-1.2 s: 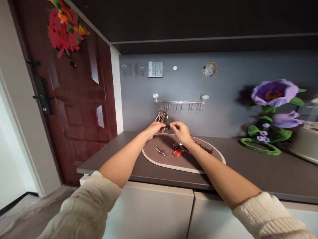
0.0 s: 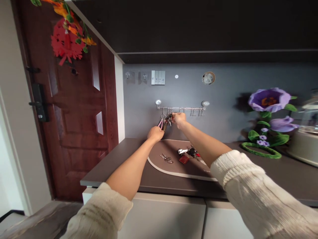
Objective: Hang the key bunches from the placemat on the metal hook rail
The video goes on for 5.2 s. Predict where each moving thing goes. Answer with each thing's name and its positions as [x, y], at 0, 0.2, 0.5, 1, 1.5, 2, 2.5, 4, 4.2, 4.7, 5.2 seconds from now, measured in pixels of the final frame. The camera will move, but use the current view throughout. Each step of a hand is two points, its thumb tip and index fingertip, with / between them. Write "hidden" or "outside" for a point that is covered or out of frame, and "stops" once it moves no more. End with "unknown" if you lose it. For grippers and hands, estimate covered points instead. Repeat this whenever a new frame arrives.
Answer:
small silver key bunch: [167, 159] [167, 159] [167, 159] [167, 159] [167, 159] [167, 159] [167, 159] [168, 142] [169, 140] [170, 142] [172, 145]
left hand: [163, 132]/[162, 136] [163, 132]/[163, 135] [163, 132]/[163, 135] [164, 134]/[162, 136] [167, 141]/[166, 141] [166, 156]/[168, 154] [166, 159]/[166, 158] [169, 141]/[165, 139] [168, 141]/[165, 139] [170, 143]/[167, 141] [171, 144]/[169, 142]
right hand: [172, 114]/[172, 114] [172, 114]/[171, 114] [172, 114]/[171, 114] [171, 117]/[172, 118] [174, 127]/[172, 127] [176, 141]/[174, 141] [175, 142]/[172, 142] [170, 143]/[169, 148] [171, 142]/[169, 146] [172, 140]/[170, 143] [174, 139]/[171, 141]

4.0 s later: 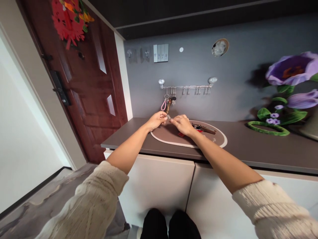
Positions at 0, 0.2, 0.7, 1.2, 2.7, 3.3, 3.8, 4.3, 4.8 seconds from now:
small silver key bunch: [168, 119] [169, 117] [170, 119] [172, 121] [178, 103] [177, 99] [177, 101] stops
right hand: [171, 120]/[171, 124] [172, 119]/[171, 123] [173, 117]/[172, 120] [175, 116]/[173, 119] [180, 99]/[181, 99] [179, 93]/[178, 92] [178, 95]/[177, 95] [178, 99]/[177, 99] [181, 98]/[180, 98]

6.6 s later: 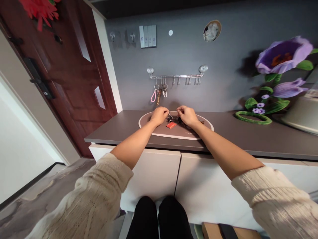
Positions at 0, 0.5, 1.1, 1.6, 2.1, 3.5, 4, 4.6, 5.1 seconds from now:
long silver key on a ring: [169, 117] [169, 112] [173, 110] [172, 112] [175, 109] [174, 89] stops
left hand: [168, 112]/[169, 115] [168, 107]/[169, 108] [172, 108]/[171, 109] [173, 108]/[172, 108] [174, 107]/[175, 107] [168, 107]/[170, 109] stops
right hand: [178, 111]/[176, 110] [177, 111]/[175, 109] [174, 110]/[173, 110] [175, 109]/[175, 110] [178, 105]/[178, 107] [177, 84]/[177, 84] [177, 86]/[176, 86] [176, 92]/[176, 90] [178, 95]/[177, 94]

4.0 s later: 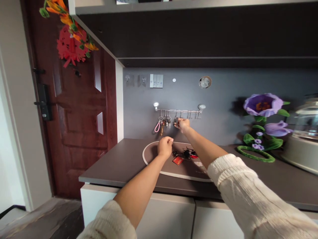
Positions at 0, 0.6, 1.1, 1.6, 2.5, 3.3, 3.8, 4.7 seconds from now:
black-headed key on a ring: [175, 153] [175, 153] [175, 153] [175, 153] [174, 153] [175, 150] [177, 150] [183, 145]
left hand: [172, 139]/[173, 142] [172, 140]/[173, 143] [172, 141]/[173, 141] [170, 150]/[175, 149] [172, 148]/[174, 148] [175, 144]/[174, 143] stops
right hand: [178, 119]/[178, 119] [178, 124]/[178, 122] [181, 128]/[181, 128] [186, 145]/[183, 143] [183, 146]/[180, 145] [177, 147]/[176, 147] [178, 146]/[178, 147] [184, 140]/[184, 141]

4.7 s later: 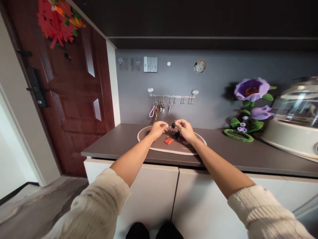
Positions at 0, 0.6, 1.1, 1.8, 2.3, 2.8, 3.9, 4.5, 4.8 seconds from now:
black-headed key on a ring: [173, 126] [177, 118] [176, 106] [174, 107] stops
left hand: [168, 125]/[169, 126] [169, 126]/[169, 128] [168, 126]/[169, 128] [168, 127]/[169, 129] [167, 126]/[168, 127] [171, 118]/[171, 118] [174, 129]/[175, 130] [175, 129]/[176, 130] [177, 129]/[178, 130]
right hand: [176, 122]/[176, 124] [179, 115]/[179, 117] [179, 104]/[177, 105] [176, 107]/[175, 106] [178, 108]/[176, 109] [184, 115]/[182, 114] [182, 135]/[181, 138] [185, 128]/[184, 131] [185, 125]/[185, 128]

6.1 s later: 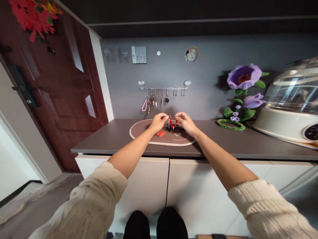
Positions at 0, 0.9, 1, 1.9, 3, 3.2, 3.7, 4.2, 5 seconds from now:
key bunch with red strap: [172, 124] [171, 125] [172, 125] [177, 106] [174, 101] [174, 102] stops
left hand: [168, 117]/[169, 118] [171, 117]/[170, 119] [170, 116]/[169, 119] [166, 116]/[165, 122] [166, 116]/[165, 122] [166, 117]/[166, 122] [166, 116]/[165, 121] [165, 117]/[165, 121] [166, 123]/[166, 124]
right hand: [176, 117]/[176, 117] [172, 120]/[173, 121] [173, 119]/[174, 120] [178, 99]/[179, 101] [176, 95]/[176, 95] [175, 97]/[175, 96] [176, 99]/[175, 99] [179, 97]/[179, 96] [175, 122]/[173, 123]

